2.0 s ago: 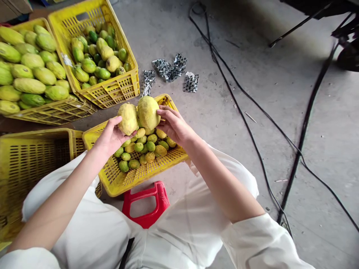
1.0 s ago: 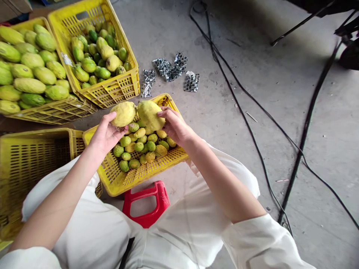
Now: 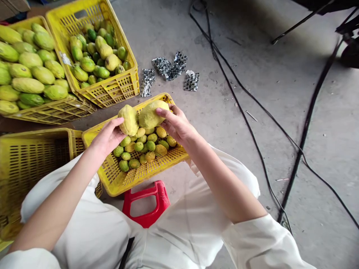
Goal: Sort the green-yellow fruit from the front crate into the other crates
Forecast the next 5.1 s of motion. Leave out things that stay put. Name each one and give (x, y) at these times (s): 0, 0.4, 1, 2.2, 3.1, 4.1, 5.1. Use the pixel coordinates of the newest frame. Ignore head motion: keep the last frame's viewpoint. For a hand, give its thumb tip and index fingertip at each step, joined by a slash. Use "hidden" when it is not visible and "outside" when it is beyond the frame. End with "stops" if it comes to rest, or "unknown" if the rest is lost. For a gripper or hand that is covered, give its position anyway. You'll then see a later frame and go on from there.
bumpy yellow citron: (128, 120) (130, 121) (128, 119) (121, 113) (124, 115) (128, 117) (113, 115)
left hand: (123, 119)/(123, 111) (123, 118)/(124, 116) (122, 118)/(121, 113) (117, 112)/(116, 110) (121, 115)/(120, 109) (121, 115)/(122, 114) (98, 101)/(124, 115)
right hand: (153, 106)/(161, 105) (152, 105)/(157, 106) (151, 112)/(153, 107) (153, 105)/(156, 111) (152, 108)/(156, 110) (155, 100)/(152, 106) (152, 104)/(147, 98)

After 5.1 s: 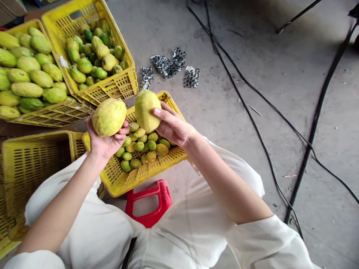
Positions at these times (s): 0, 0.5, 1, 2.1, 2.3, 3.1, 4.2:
bumpy yellow citron: (109, 117) (92, 123) (101, 131) (114, 119) (112, 118) (118, 120) (112, 121)
left hand: (94, 104)/(121, 116) (105, 116)/(112, 115) (87, 113)/(108, 114) (103, 113)/(107, 113) (100, 112)/(109, 111) (109, 114)/(110, 112) (111, 117)/(108, 117)
right hand: (147, 104)/(143, 99) (147, 105)/(145, 99) (145, 114)/(152, 107) (143, 118)/(148, 107) (144, 119)/(150, 103) (152, 103)/(153, 100) (148, 105)/(155, 109)

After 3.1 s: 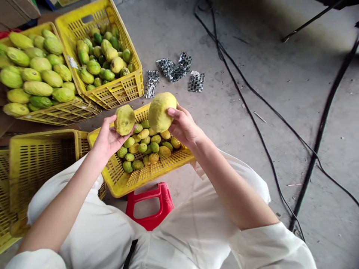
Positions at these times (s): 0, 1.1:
right hand: (162, 105)/(161, 103) (157, 107)/(162, 111)

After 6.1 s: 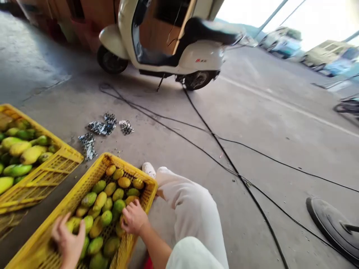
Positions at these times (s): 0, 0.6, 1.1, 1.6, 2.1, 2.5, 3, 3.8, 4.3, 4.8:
pointed yellow citron: (100, 201) (100, 201) (101, 200) (99, 203) (30, 265) outside outside outside (28, 262) outside
yellow citron with green patch: (138, 184) (138, 184) (138, 184) (138, 184) (138, 184) hidden hidden (120, 183) (115, 192) (104, 189)
left hand: (92, 219)/(77, 213) (100, 252)/(97, 244) (105, 203)/(100, 196) (102, 206)/(96, 201) (21, 258)/(27, 263) outside outside outside (27, 248)/(30, 242) (23, 254)/(26, 244)
right hand: (121, 222)/(125, 216) (124, 217)/(126, 217) (122, 223)/(125, 221) (122, 224)/(125, 221) (126, 220)/(129, 220) (118, 196)/(117, 194) (120, 195)/(116, 187) (114, 195)/(114, 185) (87, 237)/(101, 197) (78, 233)/(97, 187)

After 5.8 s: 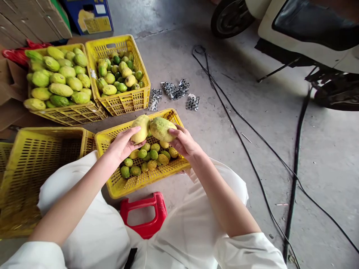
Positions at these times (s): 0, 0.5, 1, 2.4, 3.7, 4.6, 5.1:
yellow citron with green patch: (163, 129) (168, 126) (176, 121) (163, 132) (167, 129) (166, 129) (163, 132)
left hand: (145, 127)/(137, 126) (142, 126)/(139, 125) (145, 126)/(137, 125) (140, 123)/(138, 121) (137, 125)/(131, 128) (142, 129)/(138, 129) (138, 128)/(138, 128)
right hand: (165, 128)/(165, 124) (170, 127)/(169, 123) (177, 122)/(175, 118) (167, 123)/(163, 128) (163, 130)/(169, 122) (163, 125)/(166, 124) (158, 134)/(166, 126)

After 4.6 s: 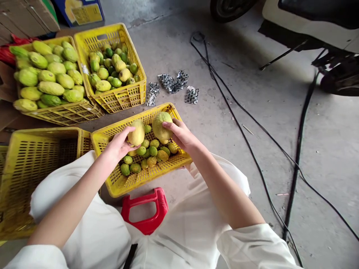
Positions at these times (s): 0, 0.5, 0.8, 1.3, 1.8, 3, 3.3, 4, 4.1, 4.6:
pointed yellow citron: (136, 133) (134, 131) (134, 131) (136, 128) (137, 127) (140, 126) (138, 127) (141, 126) stops
yellow citron with green patch: (162, 126) (159, 129) (161, 126) (164, 120) (163, 120) (157, 119) (156, 121) (159, 121) stops
left hand: (137, 127)/(133, 127) (133, 126)/(133, 126) (134, 129)/(133, 126) (139, 126)/(129, 126) (138, 126)/(130, 127) (138, 125)/(135, 125) (140, 127)/(136, 127) (146, 130)/(137, 127) (148, 132)/(138, 127) (147, 128)/(139, 125)
right hand: (158, 122)/(162, 120) (153, 131)/(162, 122) (155, 128)/(164, 120) (159, 124)/(167, 113) (157, 125)/(163, 115) (162, 119)/(164, 114) (160, 122)/(163, 117) (162, 123)/(165, 117) (163, 123)/(166, 118) (159, 126)/(164, 123)

